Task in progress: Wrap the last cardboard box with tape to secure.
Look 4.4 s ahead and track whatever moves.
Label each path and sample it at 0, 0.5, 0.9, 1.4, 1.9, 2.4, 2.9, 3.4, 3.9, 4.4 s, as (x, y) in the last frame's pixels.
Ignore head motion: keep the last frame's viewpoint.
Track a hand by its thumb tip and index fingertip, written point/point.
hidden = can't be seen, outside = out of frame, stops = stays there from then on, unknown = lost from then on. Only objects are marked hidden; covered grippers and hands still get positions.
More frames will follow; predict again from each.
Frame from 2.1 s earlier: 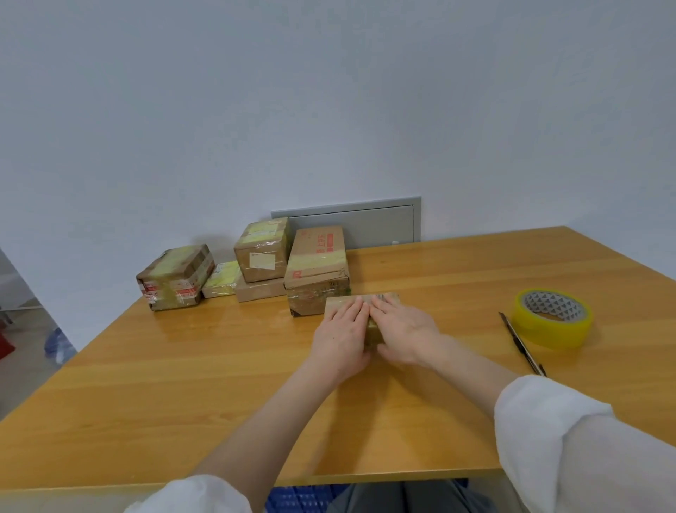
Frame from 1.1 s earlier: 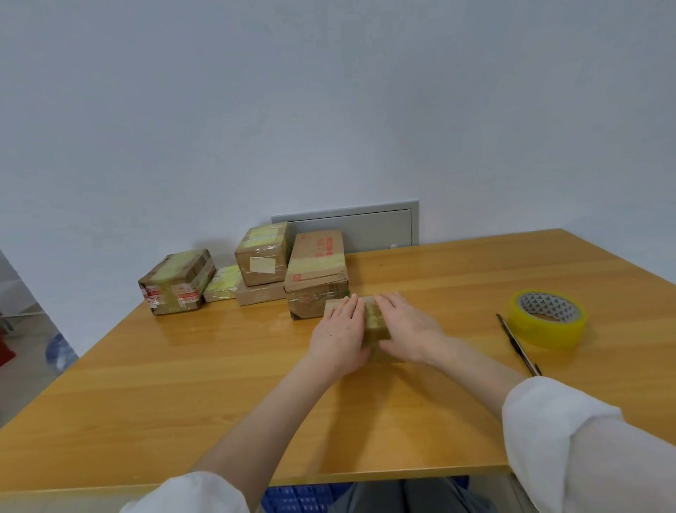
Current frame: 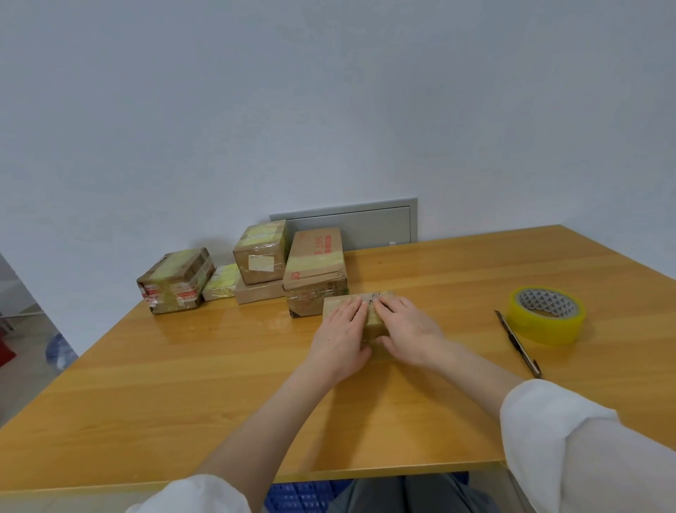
yellow tape roll: (545, 314) (545, 314) (545, 314) (545, 314) (547, 311) (508, 260) (423, 277) (417, 290) (450, 291) (449, 308)
left hand: (371, 337)/(368, 290) (370, 332)/(364, 288) (373, 335)/(355, 285) (417, 308)/(415, 267) (518, 357)/(529, 341) (495, 300)/(500, 285) (399, 255)/(393, 262) (349, 262)/(348, 274) (311, 266)/(312, 275) (312, 296)/(314, 306)
right hand: (373, 332)/(371, 292) (375, 332)/(375, 289) (376, 338)/(381, 285) (416, 329)/(421, 284) (535, 318)/(532, 316) (503, 263)/(504, 253) (414, 274)/(421, 282) (398, 258)/(402, 271) (401, 268)/(434, 280) (407, 290)/(428, 292)

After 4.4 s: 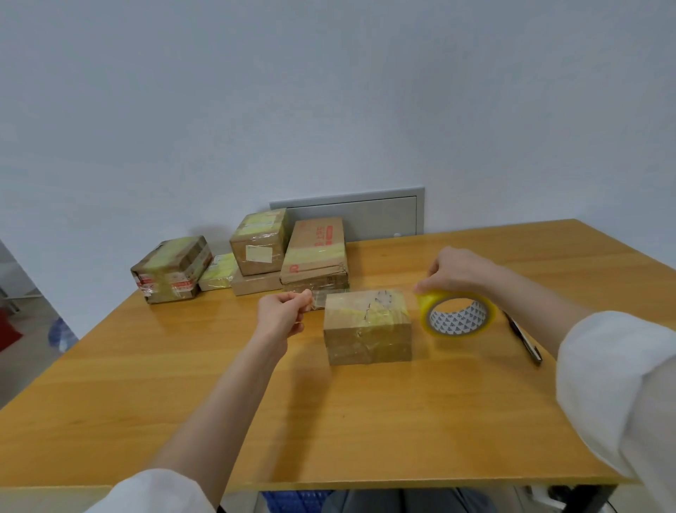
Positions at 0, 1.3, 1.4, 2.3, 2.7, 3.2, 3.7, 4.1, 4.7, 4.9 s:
small taped cardboard box: (368, 327) (369, 323) (369, 323) (392, 303) (376, 316) (359, 315) (361, 319) (362, 319) (359, 329) (344, 327)
yellow tape roll: (456, 310) (447, 319) (445, 318) (450, 242) (405, 242) (449, 279) (428, 310) (425, 320) (384, 282) (435, 291)
left hand: (310, 292)/(312, 302) (404, 330)/(392, 289) (401, 332)/(388, 288) (415, 289)/(392, 233) (381, 308)/(367, 262) (356, 310)/(358, 269) (385, 306)/(380, 258) (389, 319)/(391, 261) (350, 335)/(335, 283) (332, 333)/(321, 285)
right hand: (411, 288)/(434, 291) (407, 296)/(428, 300) (405, 296)/(427, 301) (436, 235)/(442, 200) (401, 230)/(389, 202) (419, 264)/(414, 250) (406, 292)/(401, 277) (412, 309)/(404, 283) (388, 282)/(383, 247) (409, 281)/(400, 262)

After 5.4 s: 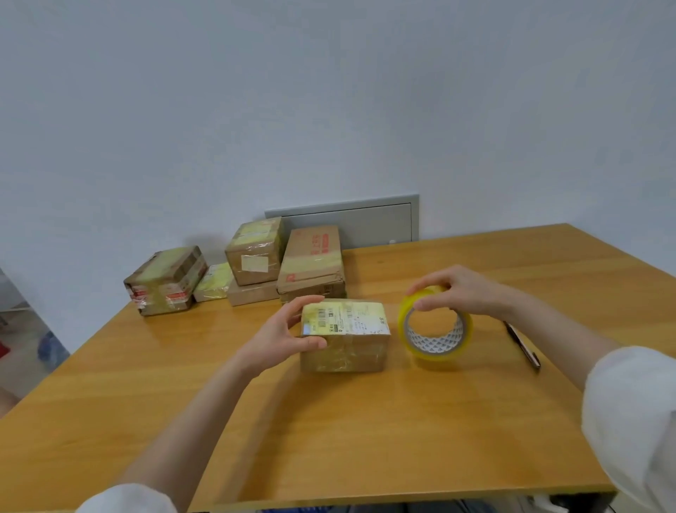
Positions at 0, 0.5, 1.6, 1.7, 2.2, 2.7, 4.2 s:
yellow tape roll: (434, 324) (420, 330) (423, 274) (430, 295) (407, 317) (400, 321) (423, 312)
left hand: (329, 342)/(326, 298) (396, 355)/(384, 294) (356, 309)/(342, 268) (352, 311)/(337, 270) (343, 313)/(339, 274) (359, 331)/(356, 265) (332, 334)/(331, 296)
right hand: (410, 306)/(402, 295) (390, 316)/(385, 305) (407, 262)/(396, 239) (412, 279)/(403, 264) (390, 301)/(381, 283) (384, 307)/(375, 284) (402, 288)/(396, 284)

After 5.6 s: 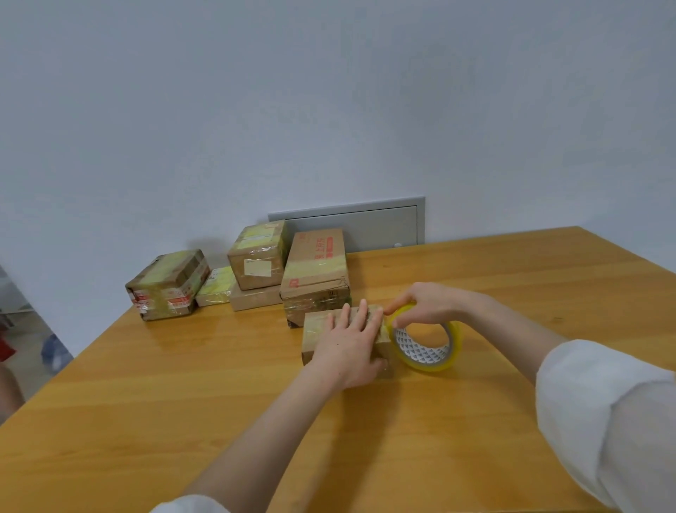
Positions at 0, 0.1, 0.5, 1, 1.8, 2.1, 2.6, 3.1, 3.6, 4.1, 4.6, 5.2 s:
small taped cardboard box: (346, 341) (347, 343) (356, 339) (361, 335) (347, 332) (345, 336) (340, 337) (366, 338) (354, 344) (340, 351) (338, 356) (348, 355)
yellow tape roll: (425, 337) (424, 339) (429, 327) (403, 267) (433, 331) (408, 335) (402, 337) (403, 290) (442, 339) (456, 357) (436, 364) (435, 365)
left hand: (388, 357)/(379, 301) (394, 358)/(377, 298) (404, 352)/(384, 283) (382, 317)/(362, 270) (360, 319)/(344, 272) (373, 307)/(360, 268) (349, 346)/(366, 275) (363, 343)/(347, 272) (342, 356)/(330, 287) (323, 368)/(314, 303) (343, 382)/(325, 308) (386, 370)/(385, 303)
right hand: (389, 323)/(377, 310) (390, 326)/(380, 311) (417, 321)/(400, 284) (402, 256)/(394, 228) (417, 316)/(404, 297) (392, 321)/(380, 299) (391, 325)/(380, 299) (396, 282)/(395, 246) (410, 313)/(401, 310) (423, 331)/(410, 324) (398, 349)/(387, 342) (399, 346)/(387, 335)

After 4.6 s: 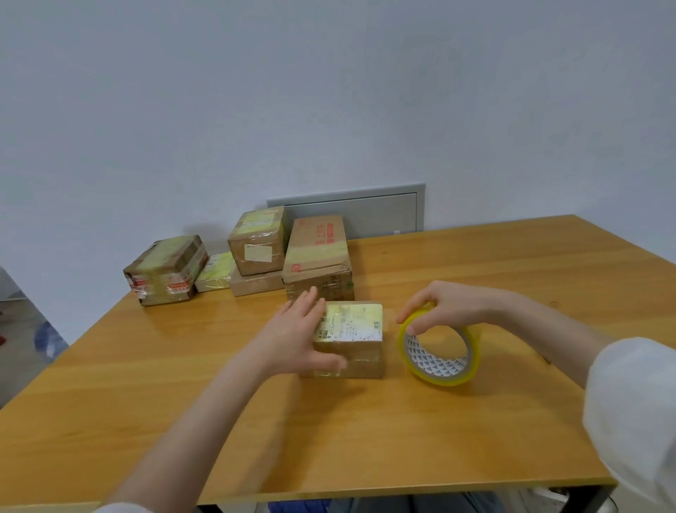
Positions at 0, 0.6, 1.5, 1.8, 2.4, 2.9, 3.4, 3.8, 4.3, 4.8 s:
small taped cardboard box: (342, 338) (354, 338) (345, 319) (337, 319) (341, 330) (343, 326) (362, 329) (351, 331) (343, 330) (346, 331)
yellow tape roll: (439, 345) (443, 347) (473, 293) (452, 309) (429, 330) (437, 326) (457, 297) (452, 300) (422, 318) (422, 319)
left hand: (348, 363)/(328, 292) (390, 351)/(388, 286) (354, 307)/(340, 259) (340, 301)/(336, 263) (371, 309)/(360, 261) (370, 320)/(360, 258) (349, 339)/(340, 284) (335, 343)/(327, 290) (337, 347)/(328, 302) (390, 335)/(371, 286)
right hand: (402, 331)/(391, 324) (403, 328)/(391, 318) (433, 276)/(419, 263) (419, 297)/(405, 285) (397, 319)/(384, 303) (408, 319)/(388, 290) (424, 288)/(409, 272) (416, 293)/(405, 286) (384, 312)/(379, 304) (397, 315)/(388, 288)

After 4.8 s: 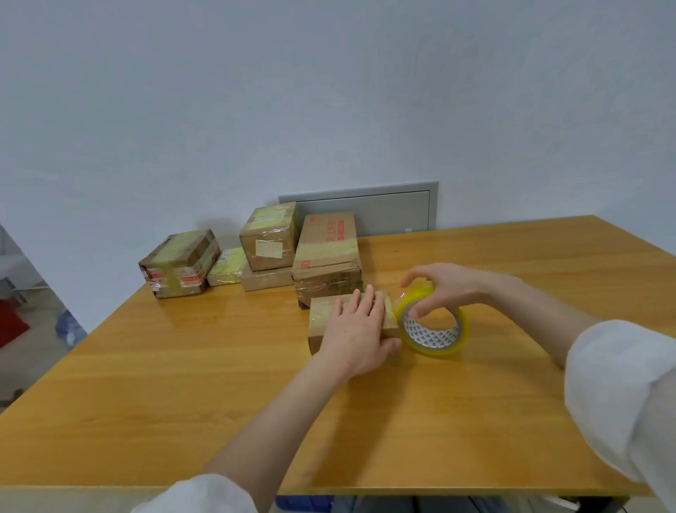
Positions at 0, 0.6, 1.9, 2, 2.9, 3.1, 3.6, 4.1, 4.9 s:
small taped cardboard box: (354, 330) (351, 320) (334, 333) stops
yellow tape roll: (431, 320) (483, 312) (487, 318) (487, 318) (487, 318) (487, 318) (471, 313) (468, 327) (471, 331)
slim utility knife: (543, 333) (543, 333) (543, 333) (542, 331) (407, 287) (381, 286) (373, 300) (375, 305) (391, 336)
left hand: (399, 335)/(380, 285) (394, 321)/(388, 278) (441, 311)/(433, 285) (449, 311)/(444, 295) (405, 269)/(413, 278) (379, 285)/(377, 293) (373, 294)/(370, 297) (372, 307)/(366, 307) (386, 339)/(385, 343)
right hand: (406, 315)/(398, 288) (461, 308)/(440, 285) (528, 318)/(534, 324) (528, 332)/(536, 335) (436, 281)/(436, 282) (428, 281)/(439, 266) (424, 302)/(425, 282) (427, 295)/(426, 297) (423, 297)/(426, 303)

